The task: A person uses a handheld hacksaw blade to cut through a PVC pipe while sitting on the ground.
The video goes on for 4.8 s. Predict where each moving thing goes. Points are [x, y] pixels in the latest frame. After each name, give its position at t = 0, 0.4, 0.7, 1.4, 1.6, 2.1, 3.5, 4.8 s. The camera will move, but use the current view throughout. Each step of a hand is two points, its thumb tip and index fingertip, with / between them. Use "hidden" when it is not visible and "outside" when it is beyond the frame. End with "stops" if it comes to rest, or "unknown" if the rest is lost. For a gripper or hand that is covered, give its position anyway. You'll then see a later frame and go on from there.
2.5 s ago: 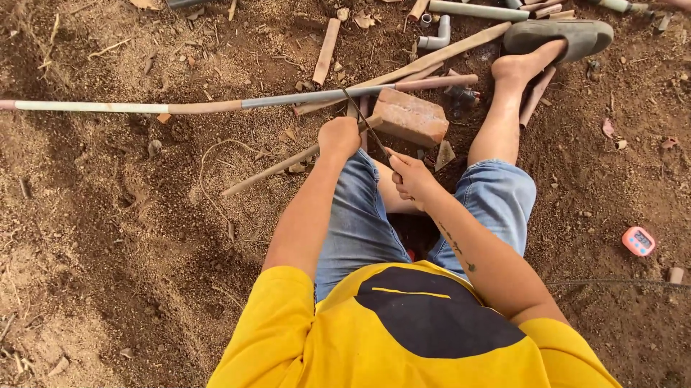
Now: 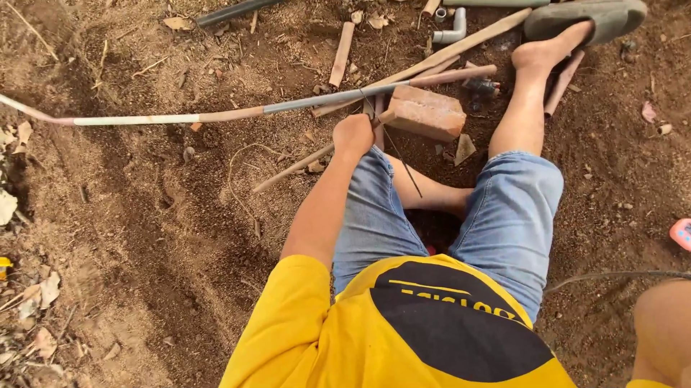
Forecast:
hacksaw blade: [398, 154] [395, 154] [393, 156] [390, 150] [395, 143] [396, 152] [391, 130] [385, 114]
right hand: outside [596, 37]/[588, 29] [585, 34]/[578, 19] [607, 18]/[582, 39] [614, 1]/[588, 20] [598, 21]/[583, 33] [401, 180]/[411, 138] [410, 154]/[402, 129]

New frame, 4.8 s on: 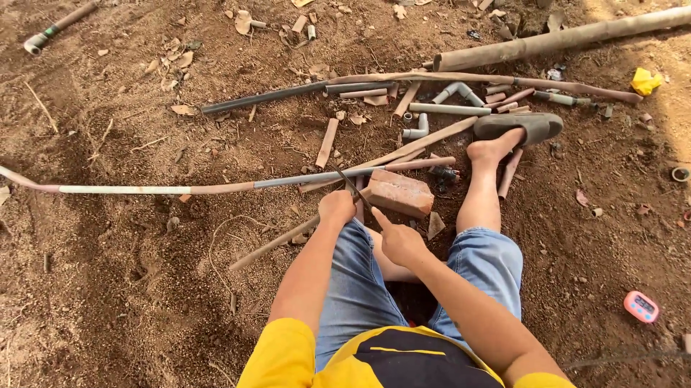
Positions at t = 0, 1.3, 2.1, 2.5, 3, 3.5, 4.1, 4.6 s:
right hand: [386, 231]/[377, 209] [394, 243]/[383, 219] [396, 241]/[385, 218] [386, 236]/[379, 214] [381, 227]/[375, 205] [381, 237]/[373, 215] [388, 246]/[380, 222] [384, 248]/[377, 223]

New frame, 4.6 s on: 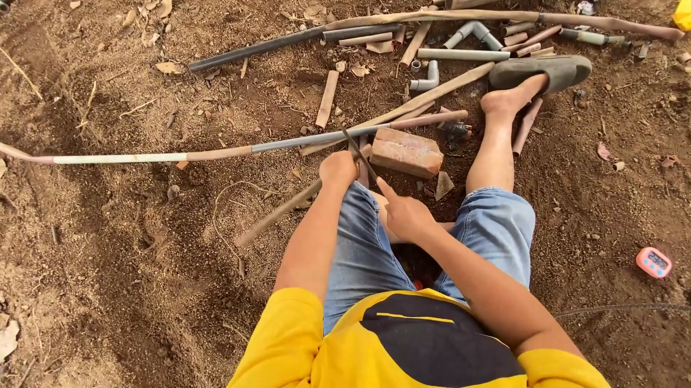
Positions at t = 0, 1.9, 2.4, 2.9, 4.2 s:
hacksaw blade: [364, 160] [386, 193] [383, 168] [383, 171] [377, 175]
thin brown PVC pipe: [304, 195] [313, 193] [318, 180] [317, 183] [301, 195]
left hand: [349, 164]/[348, 168] [369, 170]/[358, 165] [379, 163]/[369, 159] [377, 164]/[367, 165] [365, 174]/[357, 171]
right hand: [390, 205]/[383, 180] [518, 89]/[521, 64] [570, 76]/[564, 63] [571, 46]/[573, 69] [399, 226]/[394, 204]

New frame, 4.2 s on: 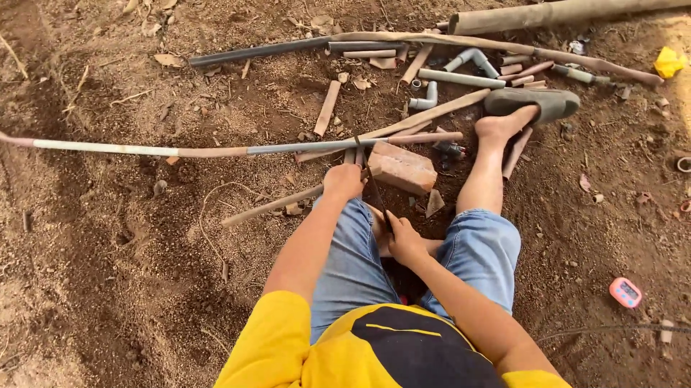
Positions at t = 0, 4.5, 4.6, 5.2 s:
hacksaw blade: [374, 183] [367, 177] [367, 172] [371, 168]
thin brown PVC pipe: [297, 197] [310, 194] [310, 194] [300, 195]
left hand: [363, 181]/[355, 177] [296, 195]/[267, 186] [347, 154]/[332, 135] [354, 186]/[350, 181]
right hand: [392, 235]/[389, 213] [391, 232]/[386, 203] [390, 228]/[383, 199] [393, 220]/[386, 194]

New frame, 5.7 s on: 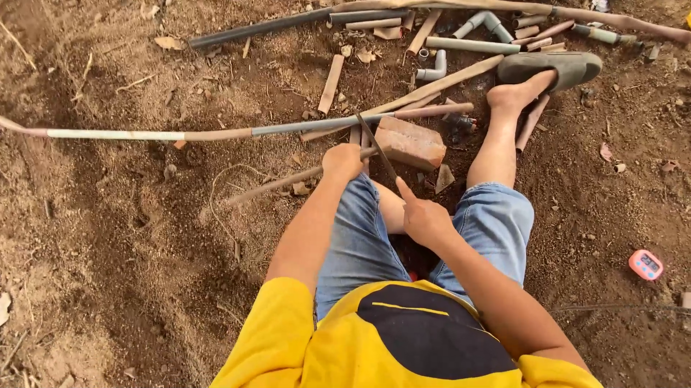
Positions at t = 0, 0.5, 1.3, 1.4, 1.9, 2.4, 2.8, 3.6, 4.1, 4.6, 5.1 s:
thin brown PVC pipe: [302, 177] [311, 177] [307, 174] [310, 175] [316, 172] [314, 179] [312, 175] [320, 176] stops
right hand: [410, 204]/[401, 175] [411, 210]/[403, 182] [408, 198]/[402, 172] [404, 197]/[398, 172] [408, 179]/[401, 169] [407, 182]/[404, 173] [412, 190]/[408, 180] [404, 184]/[400, 170] [408, 184]/[404, 174] [412, 189]/[408, 179] [412, 194]/[406, 183]

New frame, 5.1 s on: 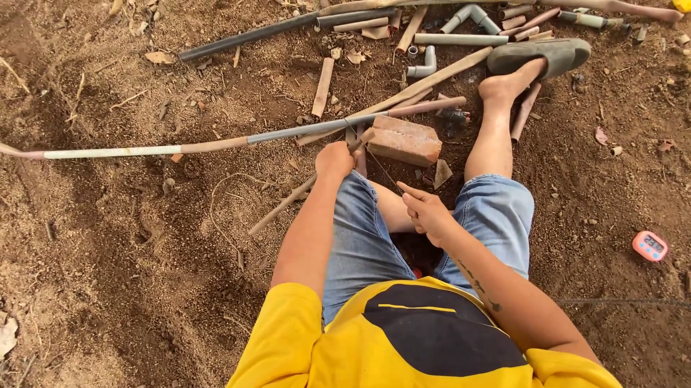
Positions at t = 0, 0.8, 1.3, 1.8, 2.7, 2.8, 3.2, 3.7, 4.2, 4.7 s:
hacksaw blade: [374, 157] [378, 150] [377, 151] [369, 160] [366, 149] [371, 154] [366, 139] [372, 148] [372, 149] [374, 138]
thin brown PVC pipe: [311, 182] [305, 175] [302, 179] [306, 183] [306, 179] [297, 174] [303, 174] [303, 177] [304, 171] [309, 169]
right hand: [405, 193]/[399, 183] [405, 185]/[399, 175] [410, 190]/[404, 179] [407, 185]/[402, 175] [395, 181]/[390, 172] [400, 192]/[395, 183] [392, 167]/[387, 159] [402, 183]/[397, 174] [397, 185]/[394, 176] [398, 180]/[395, 162]

